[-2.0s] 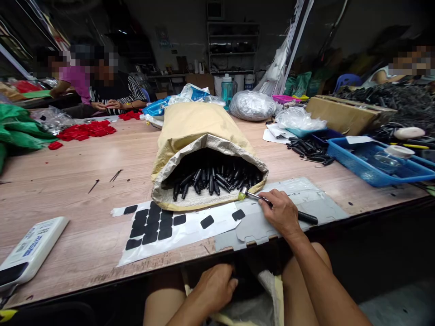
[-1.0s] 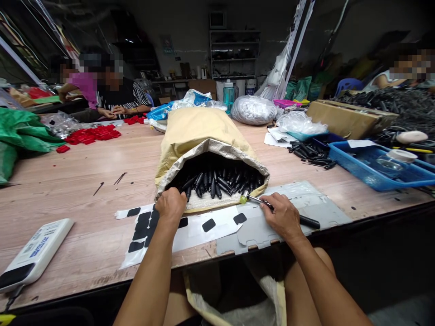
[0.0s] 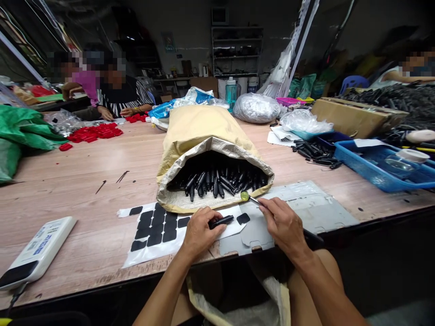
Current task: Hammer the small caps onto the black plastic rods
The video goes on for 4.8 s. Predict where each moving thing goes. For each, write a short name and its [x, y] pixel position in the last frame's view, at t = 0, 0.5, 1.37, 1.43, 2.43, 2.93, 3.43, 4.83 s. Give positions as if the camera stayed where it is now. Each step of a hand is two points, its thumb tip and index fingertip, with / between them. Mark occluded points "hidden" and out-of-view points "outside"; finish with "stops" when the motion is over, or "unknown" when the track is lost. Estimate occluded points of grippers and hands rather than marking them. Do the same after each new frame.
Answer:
small hammer with yellow-green head and black handle: [279, 215] [262, 237] [280, 208] [280, 208] [280, 208] [281, 209] [281, 208] [273, 224]
black plastic rod: hidden hidden hidden hidden hidden hidden [211, 179] [224, 221]
left hand: [223, 225]/[222, 220] [223, 224]/[218, 224] [217, 212]/[216, 227] [217, 211]/[216, 227] [238, 282]/[237, 272] [249, 306]/[250, 294] [207, 192]/[219, 186] [227, 225]/[228, 220]
right hand: [263, 207]/[257, 200] [250, 230]/[235, 219] [265, 202]/[259, 197] [265, 203]/[259, 198] [264, 203]/[261, 199] [264, 203]/[261, 199] [264, 203]/[261, 199] [258, 216]/[247, 206]

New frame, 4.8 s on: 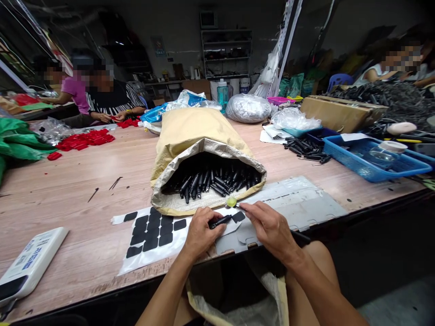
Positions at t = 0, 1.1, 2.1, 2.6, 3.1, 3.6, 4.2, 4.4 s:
small hammer with yellow-green head and black handle: [266, 220] [276, 203] stops
black plastic rod: [220, 221] [219, 220] [253, 291] hidden hidden hidden hidden hidden
black plastic rod: hidden hidden hidden hidden hidden [184, 181] [218, 221] [218, 221]
left hand: [223, 224]/[224, 219] [219, 225]/[221, 219] [252, 297]/[256, 286] [234, 290]/[239, 269] [199, 194]/[199, 194] [189, 185]/[185, 179] [223, 223]/[220, 219] [221, 225]/[220, 219]
right hand: [252, 213]/[241, 204] [259, 199]/[254, 195] stops

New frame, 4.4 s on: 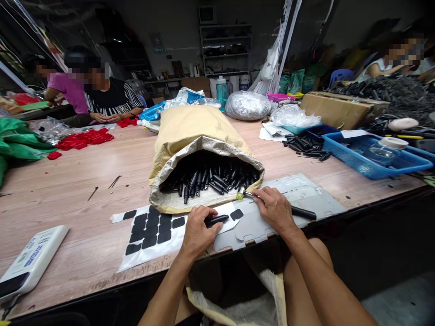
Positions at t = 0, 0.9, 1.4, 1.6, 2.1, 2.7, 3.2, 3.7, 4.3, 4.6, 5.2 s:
small hammer with yellow-green head and black handle: [274, 203] [260, 227] [262, 225] [261, 228] [270, 207] stops
black plastic rod: hidden hidden hidden hidden hidden hidden hidden hidden [192, 179] [204, 192] [216, 215]
left hand: [219, 222]/[219, 217] [219, 222]/[218, 216] [219, 221]/[220, 216] [219, 221]/[219, 215] [220, 218]/[221, 215] [217, 213]/[220, 217] [241, 294]/[246, 291] [242, 282]/[247, 273] [194, 181]/[191, 183] [204, 196]/[203, 194] [217, 219]/[217, 214]
right hand: [257, 197]/[253, 194] [244, 219]/[230, 211] [247, 219]/[232, 207] [248, 219]/[233, 208] [253, 201]/[246, 195] stops

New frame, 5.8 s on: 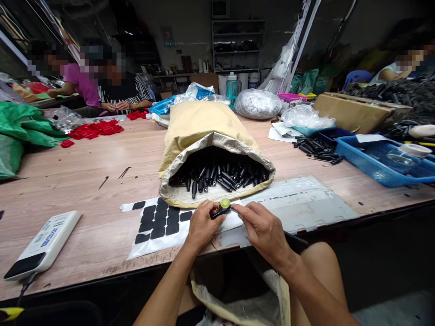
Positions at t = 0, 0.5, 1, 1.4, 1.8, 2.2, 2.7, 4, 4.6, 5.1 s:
small hammer with yellow-green head and black handle: [264, 225] [268, 222] [277, 207] [277, 206] [278, 206] [278, 206] [277, 206] [277, 206] [274, 213] [269, 225]
black plastic rod: [220, 212] [221, 212] [222, 212] [222, 213] [223, 214] [255, 291] hidden hidden hidden hidden
left hand: [222, 215]/[222, 211] [222, 215]/[223, 210] [221, 216]/[222, 211] [221, 217]/[222, 212] [225, 218]/[224, 213] [251, 295]/[254, 287] [244, 282]/[246, 274] [225, 218]/[224, 214] stops
right hand: [245, 215]/[232, 205] [250, 210]/[240, 201] [258, 198]/[253, 194] [258, 200]/[254, 194] [258, 199]/[254, 195] [258, 200]/[254, 195] [258, 199]/[254, 195] [258, 200]/[254, 195] [257, 202]/[247, 192] [250, 216]/[236, 207]

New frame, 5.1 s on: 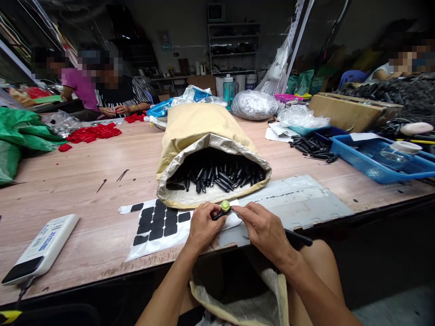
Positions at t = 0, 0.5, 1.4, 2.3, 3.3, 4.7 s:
small hammer with yellow-green head and black handle: [265, 224] [274, 215] [277, 207] [278, 206] hidden [264, 225]
black plastic rod: hidden hidden hidden hidden [182, 179] [220, 214]
left hand: [223, 217]/[222, 214] [223, 216]/[223, 214] [219, 207]/[219, 218] [246, 281]/[247, 271] [187, 183]/[183, 178] [223, 216]/[224, 213]
right hand: [247, 215]/[233, 206] [255, 204]/[246, 196] [258, 198]/[253, 193] [258, 199]/[253, 194] unknown

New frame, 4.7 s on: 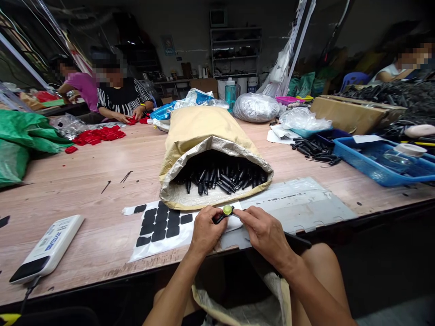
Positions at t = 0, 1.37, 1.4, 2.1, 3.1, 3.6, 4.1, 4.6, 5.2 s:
small hammer with yellow-green head and black handle: [266, 227] [279, 207] [280, 207] [280, 208] [279, 207] [280, 207] [279, 208] [278, 209] [270, 226]
black plastic rod: hidden hidden hidden hidden [201, 193] [202, 199] [221, 210] [224, 218] [224, 217]
left hand: [225, 218]/[226, 215] [227, 217]/[225, 214] [227, 217]/[225, 214] [241, 281]/[242, 267] [202, 190]/[199, 186] [196, 202]/[207, 193] [219, 214]/[218, 210] [225, 221]/[224, 217] [225, 221]/[224, 219]
right hand: [250, 219]/[235, 209] [259, 200]/[254, 196] [260, 200]/[254, 196] [260, 200]/[255, 196] [260, 200]/[255, 196] [260, 200]/[255, 196] [260, 200]/[255, 196] [259, 201]/[251, 194] [251, 218]/[238, 208]

